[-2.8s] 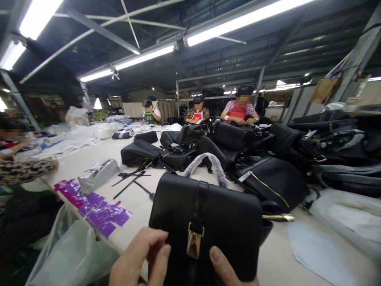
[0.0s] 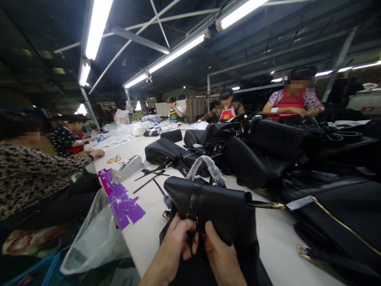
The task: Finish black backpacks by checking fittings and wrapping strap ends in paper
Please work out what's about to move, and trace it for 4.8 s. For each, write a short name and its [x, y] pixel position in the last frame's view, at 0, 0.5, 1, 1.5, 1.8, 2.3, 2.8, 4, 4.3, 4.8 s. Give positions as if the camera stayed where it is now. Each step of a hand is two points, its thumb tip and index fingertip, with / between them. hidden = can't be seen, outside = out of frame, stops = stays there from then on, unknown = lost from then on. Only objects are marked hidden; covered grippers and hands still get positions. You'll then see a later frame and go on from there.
black backpack with gold buckle: [210, 238] [210, 238] [207, 238] [211, 239] [212, 241] [217, 243] [217, 247] stops
left hand: [192, 219]/[196, 218] [192, 221]/[195, 217] [179, 219]/[179, 231] [193, 218]/[188, 225] [193, 217]/[189, 225] [202, 224]/[189, 229] [198, 222]/[191, 229] [201, 225]/[191, 230] [197, 226]/[191, 229] [186, 226]/[184, 230]

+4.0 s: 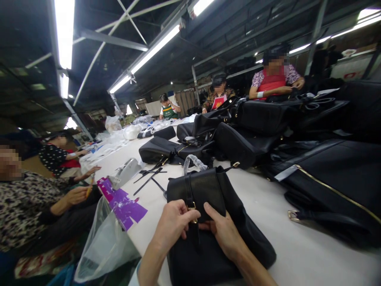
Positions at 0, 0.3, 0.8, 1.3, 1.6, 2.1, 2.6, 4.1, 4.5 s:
black backpack with gold buckle: [213, 229] [214, 230] [213, 230] [212, 232] [208, 230] [201, 225] [198, 220] [208, 227] [208, 227]
left hand: [197, 211]/[188, 218] [193, 212]/[188, 217] [183, 215]/[181, 219] [89, 257]/[100, 242] [111, 250]/[122, 233] [162, 217]/[156, 189] [183, 157]/[187, 160] [191, 199]/[198, 174] [189, 199]/[197, 174]
right hand: [203, 201]/[197, 202] [203, 200]/[196, 202] [204, 201]/[200, 199] [210, 199]/[202, 198] [219, 195]/[211, 197] [231, 191]/[216, 193] [238, 184]/[225, 169] [208, 202]/[210, 207] [202, 206]/[208, 213]

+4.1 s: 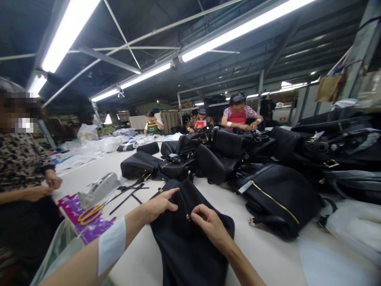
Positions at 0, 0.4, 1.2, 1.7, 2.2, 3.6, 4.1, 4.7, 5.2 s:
black backpack with gold buckle: [190, 237] [191, 236] [176, 225] [178, 230] [180, 233] [200, 252] [201, 260] [203, 262] [202, 263]
left hand: [177, 211]/[182, 189] [175, 211]/[181, 189] [156, 196]/[156, 197] [172, 195]/[173, 207] [167, 243]/[170, 246] [161, 264]/[158, 278] [146, 252]/[151, 284] [161, 269]/outside [158, 275]/outside
right hand: [191, 213]/[192, 218] [187, 216]/[191, 222] [171, 281]/[160, 231] [214, 208]/[206, 206] [215, 208]/[211, 212] [159, 266]/[146, 259] [159, 260]/[162, 279] [160, 266]/[163, 284] [160, 268]/outside

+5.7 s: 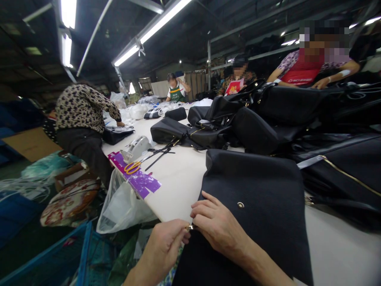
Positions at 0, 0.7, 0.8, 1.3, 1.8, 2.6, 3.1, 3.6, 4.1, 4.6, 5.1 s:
left hand: [187, 228]/[192, 240] [196, 230]/[194, 247] [195, 231]/[194, 248] [192, 232]/[194, 249] [194, 226]/[190, 246] [188, 232]/[189, 242] [197, 234]/[192, 252] [197, 237]/[196, 249] [199, 236]/[195, 246] [198, 239]/[195, 247] [197, 238]/[196, 242]
right hand: [194, 220]/[194, 229] [198, 223]/[193, 232] [198, 224]/[193, 232] [193, 229]/[191, 236] [192, 227]/[195, 238] [194, 225]/[199, 238] [193, 227]/[202, 241] [195, 227]/[205, 241] [195, 228]/[203, 240] [196, 224]/[205, 239] [197, 224]/[205, 239]

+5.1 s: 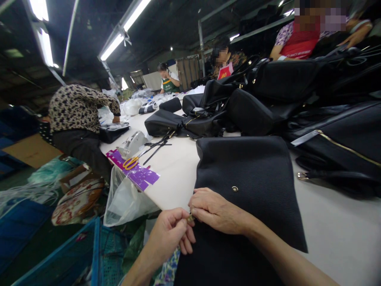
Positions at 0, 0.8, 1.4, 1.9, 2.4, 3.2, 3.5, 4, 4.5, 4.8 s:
left hand: [193, 222]/[193, 226] [186, 222]/[192, 231] [190, 218]/[192, 233] [190, 218]/[192, 225] [185, 219]/[190, 228] [184, 218]/[186, 233] [181, 214]/[183, 229] [185, 219]/[190, 223] [183, 218]/[187, 230] [182, 216]/[184, 233]

